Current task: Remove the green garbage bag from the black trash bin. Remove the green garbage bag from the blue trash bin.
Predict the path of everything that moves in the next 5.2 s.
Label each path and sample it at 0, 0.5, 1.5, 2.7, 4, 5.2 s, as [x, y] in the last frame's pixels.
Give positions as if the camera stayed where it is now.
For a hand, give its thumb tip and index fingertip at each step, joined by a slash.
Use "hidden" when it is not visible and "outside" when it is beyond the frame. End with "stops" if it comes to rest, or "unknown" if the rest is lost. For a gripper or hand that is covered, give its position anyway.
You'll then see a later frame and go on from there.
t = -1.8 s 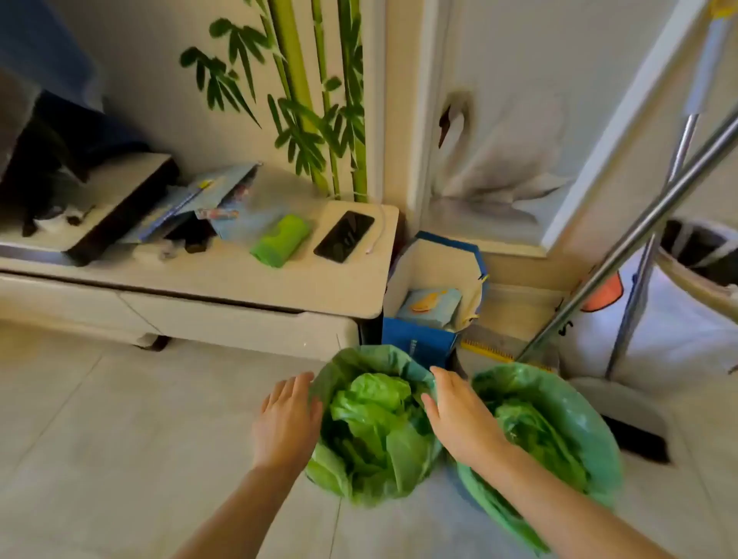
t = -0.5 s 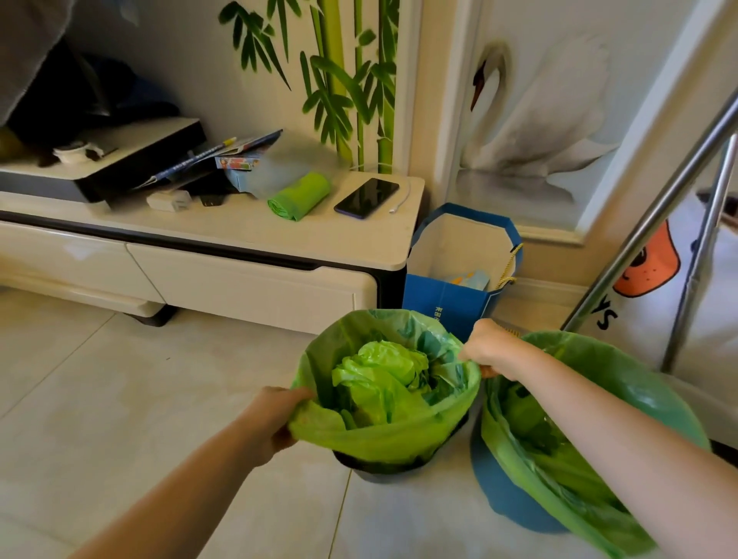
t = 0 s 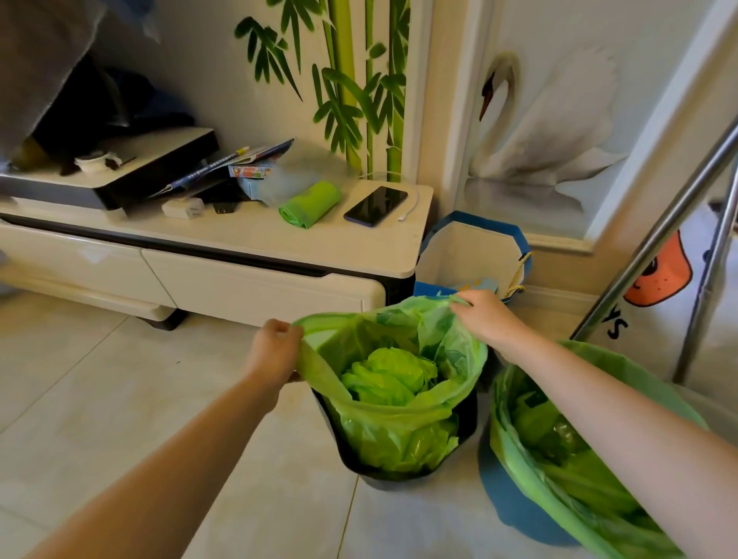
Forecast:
green drawstring garbage bag: [392, 383] [388, 390] [409, 345] outside outside outside
left hand: [298, 326]/[298, 331] [239, 380]/[238, 384] [292, 291]/[304, 290] [275, 312]/[289, 311] [188, 558]/[205, 549] [538, 464]/[521, 460]
right hand: [452, 300]/[443, 310] [523, 355]/[511, 355] [533, 241]/[539, 270] unknown

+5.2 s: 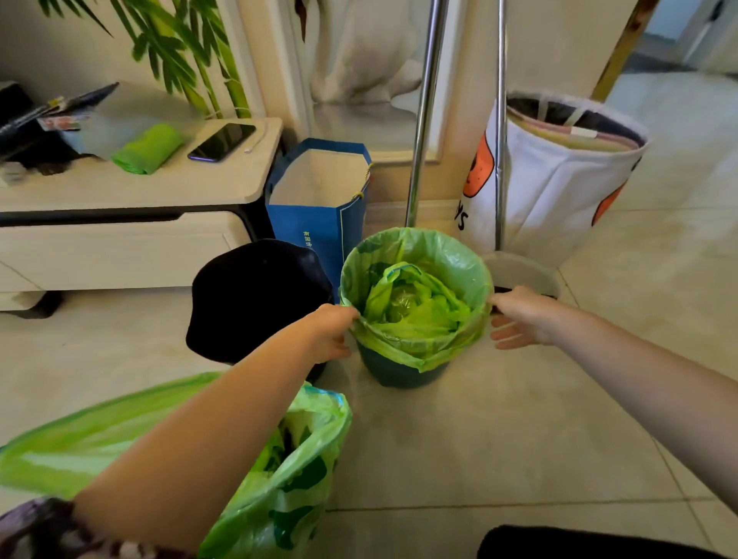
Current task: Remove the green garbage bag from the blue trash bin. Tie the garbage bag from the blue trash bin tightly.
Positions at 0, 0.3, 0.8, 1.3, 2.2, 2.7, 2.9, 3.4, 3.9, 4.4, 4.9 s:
green drawstring garbage bag: [415, 297] [415, 298] [418, 281] [414, 269] [429, 235] [493, 478] [449, 517] [415, 512] [407, 520] [410, 529] [416, 523]
left hand: [362, 318]/[356, 321] [359, 312]/[358, 313] [345, 275]/[343, 270] [304, 220]/[307, 224] outside [261, 224]/[261, 242] [289, 352]/[294, 361] [280, 466]/[270, 473] [315, 450]/[325, 407] [338, 445]/[322, 445] [328, 369]/[326, 387]
right hand: [481, 302]/[487, 314] [480, 300]/[474, 307] [488, 258]/[485, 246] [512, 226]/[513, 212] outside outside [623, 324]/[598, 332] [540, 398]/[534, 406] [518, 439]/[511, 433] [486, 412]/[492, 432] [518, 345]/[533, 379]

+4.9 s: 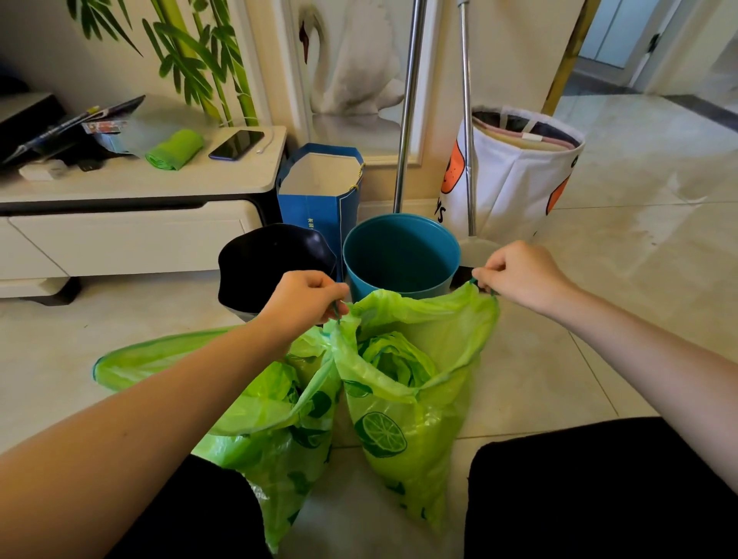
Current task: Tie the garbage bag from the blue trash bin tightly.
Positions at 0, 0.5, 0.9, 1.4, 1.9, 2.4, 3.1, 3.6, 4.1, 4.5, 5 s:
green drawstring garbage bag: [409, 394] [396, 394] [392, 393] [392, 411] [392, 419] [406, 414] [418, 414] [406, 428] [419, 432] [403, 426] [394, 423]
left hand: [346, 285]/[344, 301] [329, 227]/[333, 236] [323, 187]/[329, 198] [357, 228]/[371, 222] [388, 247]/[379, 240] [450, 335]/[413, 268] [431, 303]/[420, 309] [437, 337]/[420, 303] [429, 317]/[424, 323] [401, 321]/[398, 312] [390, 299]/[394, 307]
right hand: [476, 270]/[487, 292] [466, 211]/[458, 228] [459, 175]/[444, 180] [406, 219]/[396, 230] [371, 243]/[372, 248] [397, 221]/[402, 235] [419, 185]/[409, 191] [406, 196]/[398, 203] [436, 188]/[424, 195] [424, 201]/[405, 185] [442, 199]/[427, 187]

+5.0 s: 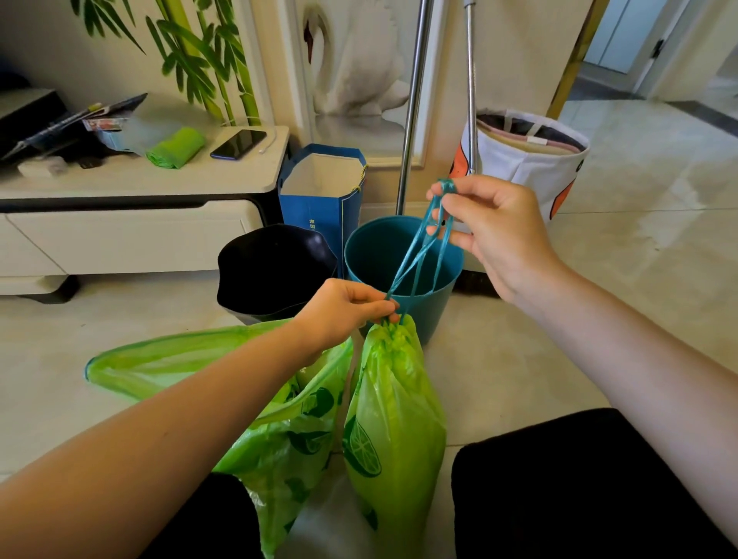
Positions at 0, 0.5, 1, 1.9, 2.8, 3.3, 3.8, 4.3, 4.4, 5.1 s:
green drawstring garbage bag: [395, 432] [381, 432] [382, 446] [378, 443] [377, 452] [371, 447] [374, 450] [375, 451] [374, 451] [376, 440]
left hand: [392, 303]/[397, 312] [376, 296]/[380, 307] [396, 334]/[403, 341] [383, 301]/[388, 317] [373, 338]/[368, 327] [373, 319]/[362, 314] [385, 333]/[370, 326] [385, 339]/[373, 334] [385, 339]/[372, 333] [373, 311]/[374, 321]
right hand: [447, 201]/[433, 189] [450, 196]/[444, 196] [423, 199]/[413, 203] [410, 304]/[414, 323] [377, 340]/[376, 338] [384, 325]/[378, 328] [387, 327]/[382, 332] [404, 334]/[410, 324] [406, 325]/[408, 314] [425, 274]/[417, 289]

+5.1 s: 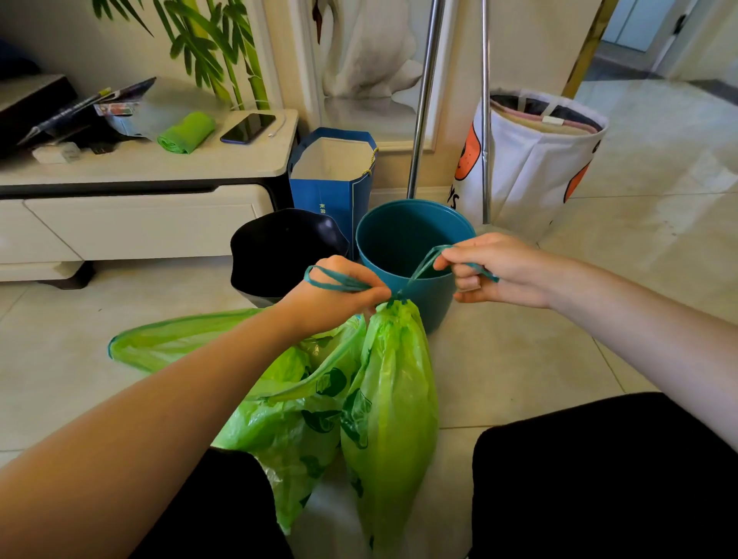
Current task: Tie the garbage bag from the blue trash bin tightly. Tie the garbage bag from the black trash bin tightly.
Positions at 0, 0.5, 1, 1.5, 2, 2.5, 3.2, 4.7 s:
green drawstring garbage bag: [291, 409] [291, 409] [291, 409] [291, 409] [234, 392] [220, 394] [163, 411] [57, 434]
green drawstring garbage bag: [391, 417] [408, 407] [400, 424] [382, 424] stops
left hand: [389, 290]/[389, 300] [408, 287]/[411, 292] [353, 321]/[352, 330] [239, 310]/[244, 316] [122, 336]/[112, 323] [113, 367]/[101, 366] [120, 289]/[123, 296] [209, 223]/[221, 214]
right hand: [441, 253]/[433, 268] [473, 254]/[462, 264] [475, 321]/[479, 328] [375, 290]/[373, 300] [338, 323]/[354, 321] [338, 296]/[341, 307] [311, 232]/[307, 236] [239, 200]/[236, 200]

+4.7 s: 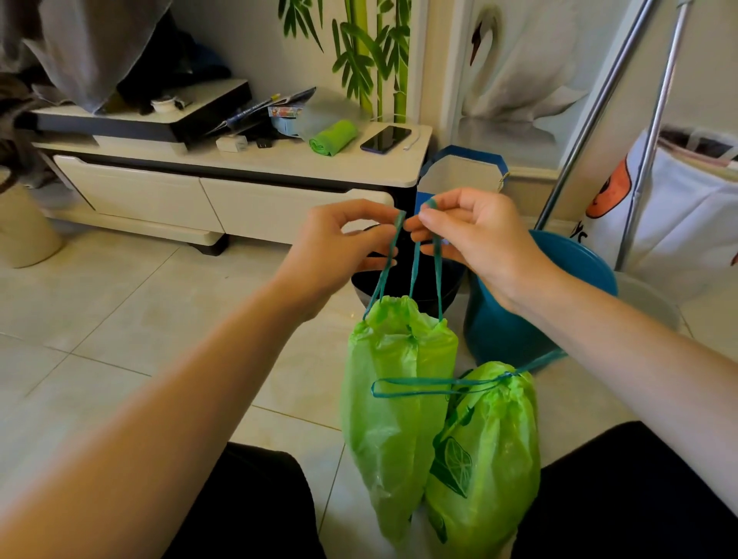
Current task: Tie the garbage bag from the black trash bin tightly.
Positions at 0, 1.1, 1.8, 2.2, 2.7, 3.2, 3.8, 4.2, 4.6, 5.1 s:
green drawstring garbage bag: [395, 413] [391, 420] [398, 425] [398, 429] [390, 421] [390, 435] [383, 430] [382, 421] [383, 428] [382, 429]
left hand: [389, 229]/[398, 222] [416, 324]/[415, 322] [401, 325]/[398, 305] [420, 314]/[414, 314] [393, 298]/[393, 315] [429, 343]/[418, 345] [401, 305]/[408, 323] [389, 302]/[393, 314] [389, 332]/[393, 325] [381, 327]/[377, 316]
right hand: [422, 212]/[418, 212] [431, 205]/[419, 197] [434, 196]/[421, 190] [437, 207]/[428, 189] [460, 190]/[450, 180] [461, 193]/[452, 178] [423, 288]/[418, 254] [441, 273]/[444, 263] [401, 328]/[391, 319] [386, 326]/[385, 324]

